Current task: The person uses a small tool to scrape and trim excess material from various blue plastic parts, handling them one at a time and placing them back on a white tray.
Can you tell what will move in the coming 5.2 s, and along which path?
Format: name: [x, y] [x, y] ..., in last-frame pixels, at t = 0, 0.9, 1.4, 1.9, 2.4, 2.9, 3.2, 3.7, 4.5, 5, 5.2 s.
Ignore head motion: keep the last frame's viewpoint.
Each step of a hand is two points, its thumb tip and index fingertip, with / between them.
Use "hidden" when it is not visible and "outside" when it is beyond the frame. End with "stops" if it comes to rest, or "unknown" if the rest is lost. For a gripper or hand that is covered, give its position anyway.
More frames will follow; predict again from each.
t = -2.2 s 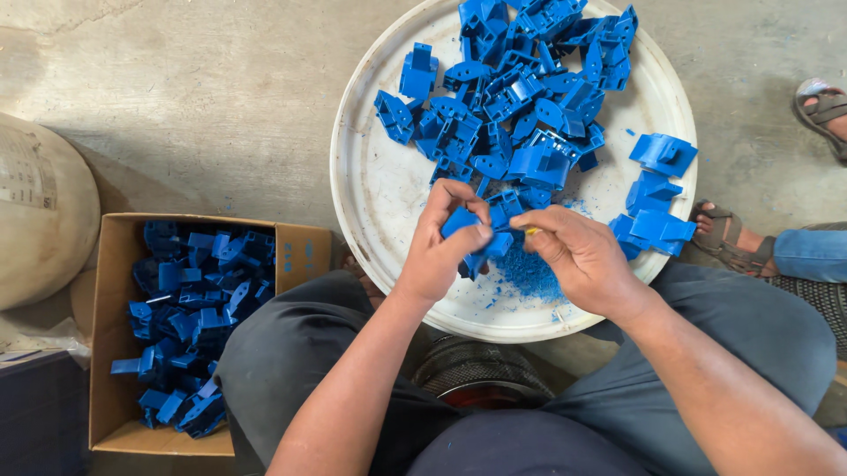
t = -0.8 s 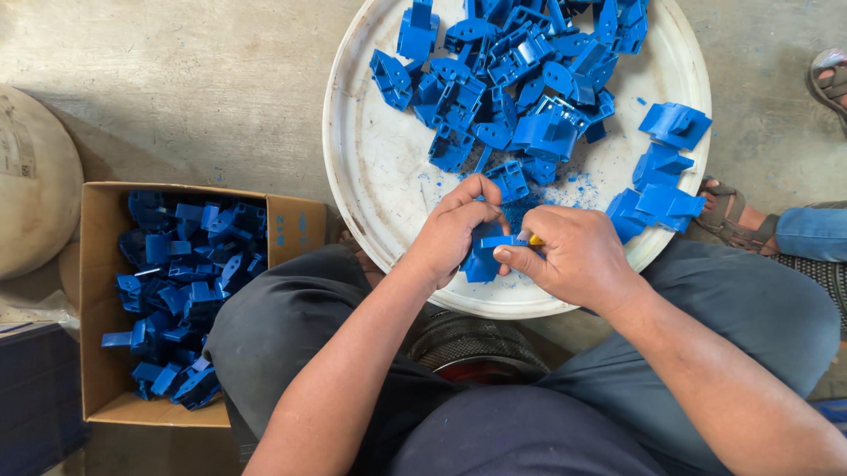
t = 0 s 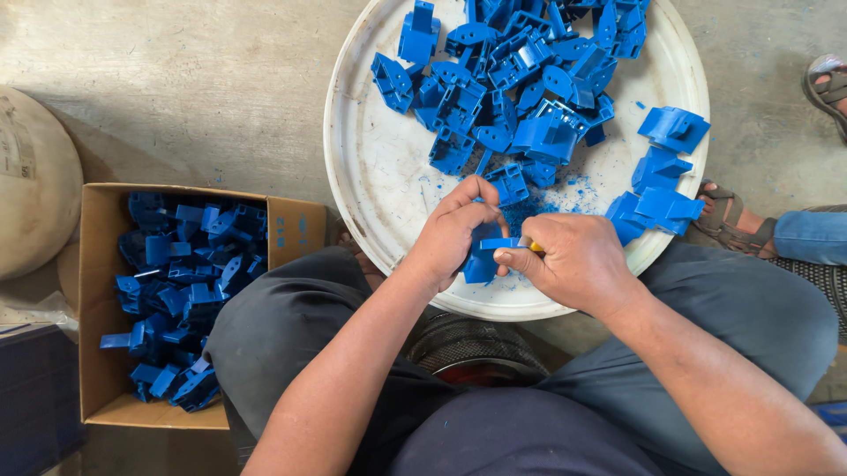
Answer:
yellow-handled scraping knife: [533, 245] [525, 243] [530, 236] [555, 189] [571, 151] [576, 127] [589, 200] [543, 248] [534, 255] [527, 261] [527, 267]
blue plastic housing part: [486, 253] [478, 221] [485, 241] [477, 227] [265, 212] hidden hidden hidden hidden hidden hidden
blue plastic housing part: [507, 185] [507, 185] [507, 185] [507, 185] [540, 152] [539, 140] [536, 208] [499, 246] [505, 262] stops
left hand: [491, 209]/[492, 204] [507, 217]/[486, 188] [470, 175]/[484, 201] [488, 199]/[464, 202] [298, 188]/[254, 183] [527, 241]/[492, 192] [529, 231]/[516, 198] [493, 237]/[505, 222] [502, 226]/[504, 218] [500, 230]/[503, 223] [498, 232]/[499, 227]
right hand: [495, 258]/[536, 257] [491, 254]/[530, 258] [495, 261]/[511, 243] [527, 199]/[553, 196] [551, 159]/[576, 159] [561, 140]/[574, 141] [562, 206]/[574, 206] [515, 258]/[519, 240] [498, 301]/[528, 251] [491, 308]/[528, 263] [489, 305]/[531, 272]

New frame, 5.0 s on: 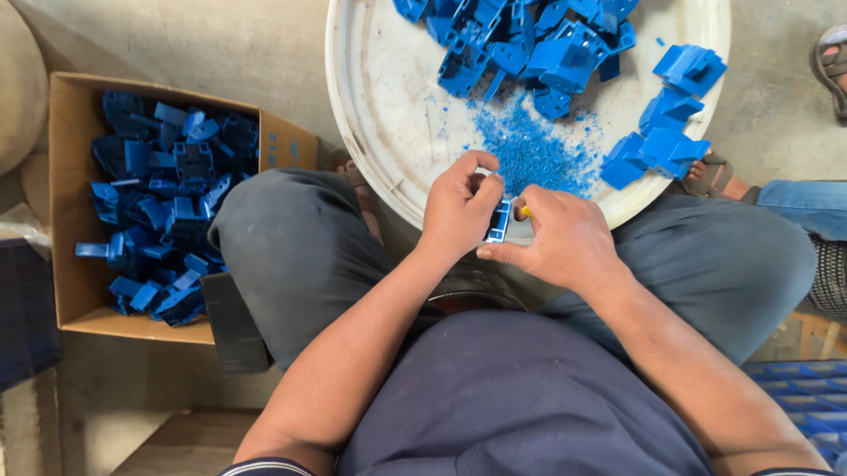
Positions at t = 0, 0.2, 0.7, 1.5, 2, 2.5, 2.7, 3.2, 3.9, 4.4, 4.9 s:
yellow-handled scraping knife: [523, 212] [522, 218] [516, 233] [531, 202] [531, 205] [524, 210] [520, 213] [529, 206] [537, 200] [540, 199] [515, 205]
blue plastic housing part: [496, 219] [498, 219] [492, 214] [486, 213] [484, 214] [490, 219] [490, 216] [488, 206] stops
left hand: [497, 178]/[500, 171] [494, 180]/[496, 175] [487, 176]/[490, 171] [468, 163]/[488, 187] [469, 167]/[484, 189] [474, 169]/[485, 198] [475, 167]/[481, 201] [466, 168]/[472, 196] [466, 168]/[470, 194] [463, 169]/[466, 197] [469, 173]/[472, 202]
right hand: [481, 258]/[523, 214] [479, 255]/[525, 225] [477, 248]/[519, 238] [493, 235]/[521, 201] [490, 236]/[524, 208] [486, 235]/[522, 215] [486, 232]/[525, 222] [491, 227]/[518, 210] [495, 223]/[523, 203] [507, 213]/[524, 198] [487, 227]/[518, 207]

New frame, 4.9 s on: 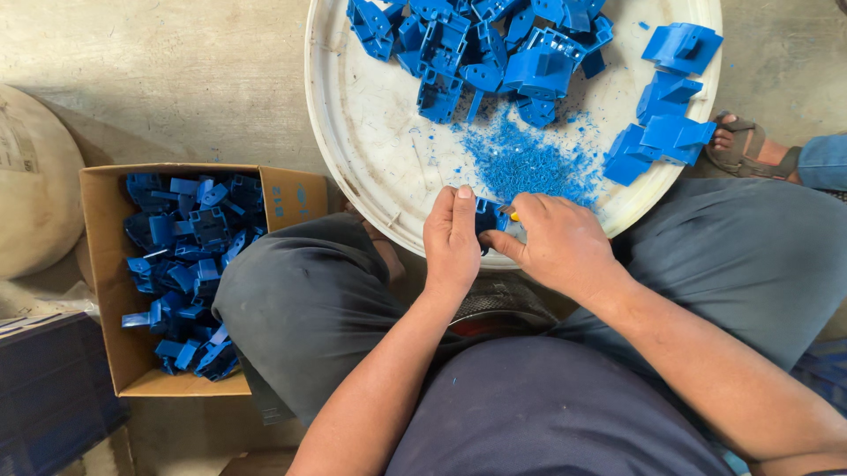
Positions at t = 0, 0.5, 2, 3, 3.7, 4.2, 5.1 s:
yellow-handled scraping knife: [513, 216] [511, 227] [521, 211] [525, 240] [517, 218] [512, 222] [513, 226]
left hand: [462, 190]/[471, 218] [461, 188]/[469, 216] [473, 186]/[481, 200] [502, 195]/[491, 213] [488, 185]/[485, 209] stops
right hand: [488, 242]/[518, 217] [487, 241]/[523, 239] [486, 254]/[516, 215] [490, 257]/[530, 247] [483, 273]/[513, 217] [480, 272]/[515, 223] [477, 265]/[514, 231]

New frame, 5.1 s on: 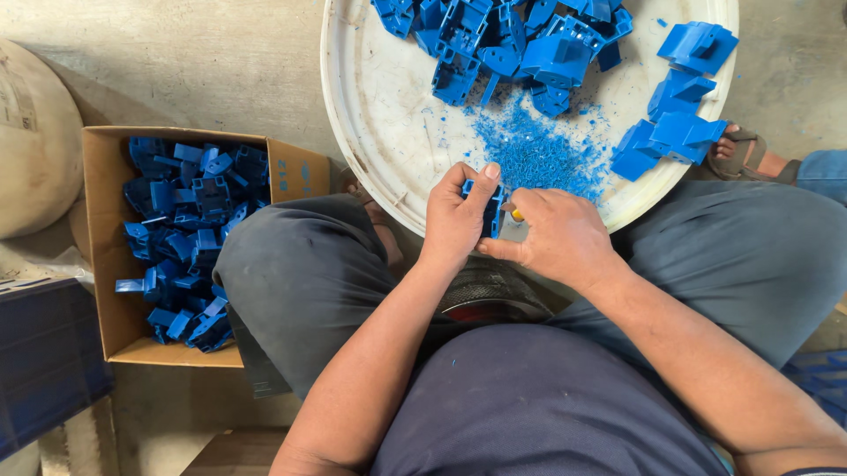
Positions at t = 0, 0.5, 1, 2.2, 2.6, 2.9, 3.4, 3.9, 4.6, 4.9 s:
yellow-handled scraping knife: [517, 214] [518, 214] [513, 219] [522, 209] [520, 212] [520, 216] [519, 194] [513, 199] [528, 204] [525, 204]
blue plastic housing part: [488, 209] [489, 207] [489, 205] [486, 193] [484, 190] [483, 189] [495, 216] [496, 217] [485, 196] [486, 196]
left hand: [493, 169]/[485, 195] [493, 168]/[486, 194] [485, 163]/[481, 190] [448, 165]/[460, 173] [448, 166]/[460, 172] [446, 165]/[460, 173] [484, 167]/[488, 190] [490, 169]/[487, 192] [476, 157]/[474, 169] [479, 160]/[473, 174]
right hand: [480, 251]/[518, 219] [479, 250]/[518, 218] [478, 248]/[521, 225] [488, 219]/[521, 219] [489, 218]/[514, 219] [489, 219]/[519, 228] [523, 186]/[536, 189] [514, 195]/[530, 198] [493, 235]/[514, 200] [487, 235]/[514, 201]

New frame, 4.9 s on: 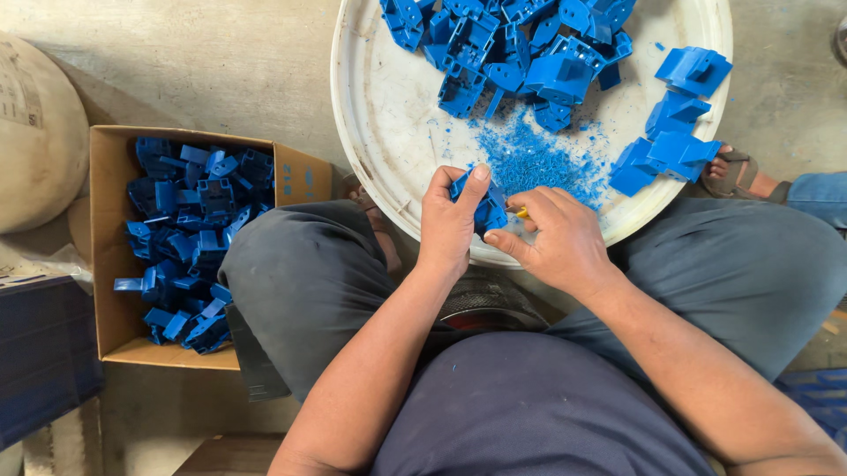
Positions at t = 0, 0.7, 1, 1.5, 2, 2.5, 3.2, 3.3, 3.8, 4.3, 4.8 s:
yellow-handled scraping knife: [523, 213] [520, 209] [514, 217] [517, 215] [514, 219] [512, 232] [511, 217] [510, 218] [522, 220] [531, 199] [530, 211]
left hand: [479, 169]/[473, 183] [481, 169]/[468, 191] [486, 168]/[470, 191] [491, 169]/[473, 193] [501, 177]/[477, 200] [504, 179]/[477, 200] [486, 170]/[479, 188] [487, 170]/[478, 188] [484, 170]/[478, 185] outside [535, 220]/[528, 189]
right hand: [486, 242]/[512, 209] [488, 235]/[513, 206] [486, 236]/[508, 208] [484, 248]/[510, 209] [484, 251]/[517, 220] [485, 256]/[525, 238] [476, 248]/[512, 219] [477, 249]/[513, 222] [489, 240]/[519, 228] [511, 202]/[521, 216] [505, 218]/[523, 222]

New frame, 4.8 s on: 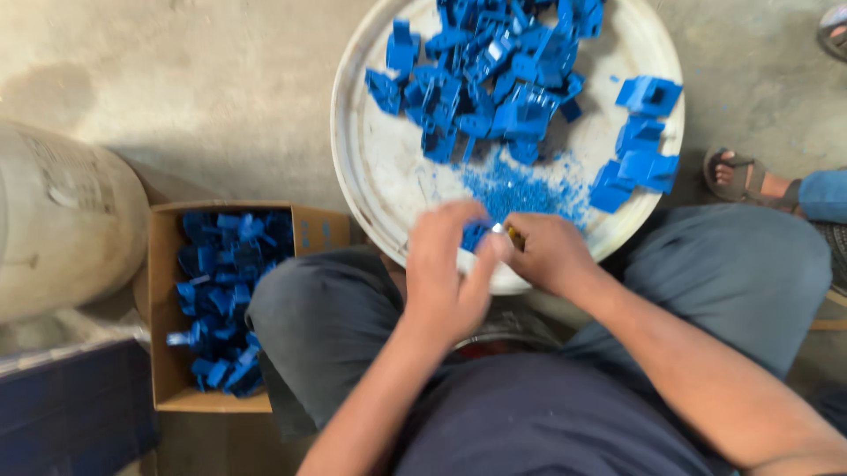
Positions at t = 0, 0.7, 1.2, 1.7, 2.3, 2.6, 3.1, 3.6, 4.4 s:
yellow-handled scraping knife: [512, 234] [482, 232] [489, 240] [488, 246] [489, 254] stops
blue plastic housing part: [479, 235] [471, 246] [473, 251] [475, 254] [475, 254] stops
left hand: [492, 242]/[482, 216] [467, 207]/[468, 212] stops
right hand: [489, 243]/[509, 245] [486, 233]/[482, 229] [460, 286]/[481, 238] [460, 287]/[489, 248] [461, 282]/[495, 257] [459, 279]/[492, 256] [457, 281]/[490, 252] [457, 280]/[490, 261] [455, 277]/[494, 261]

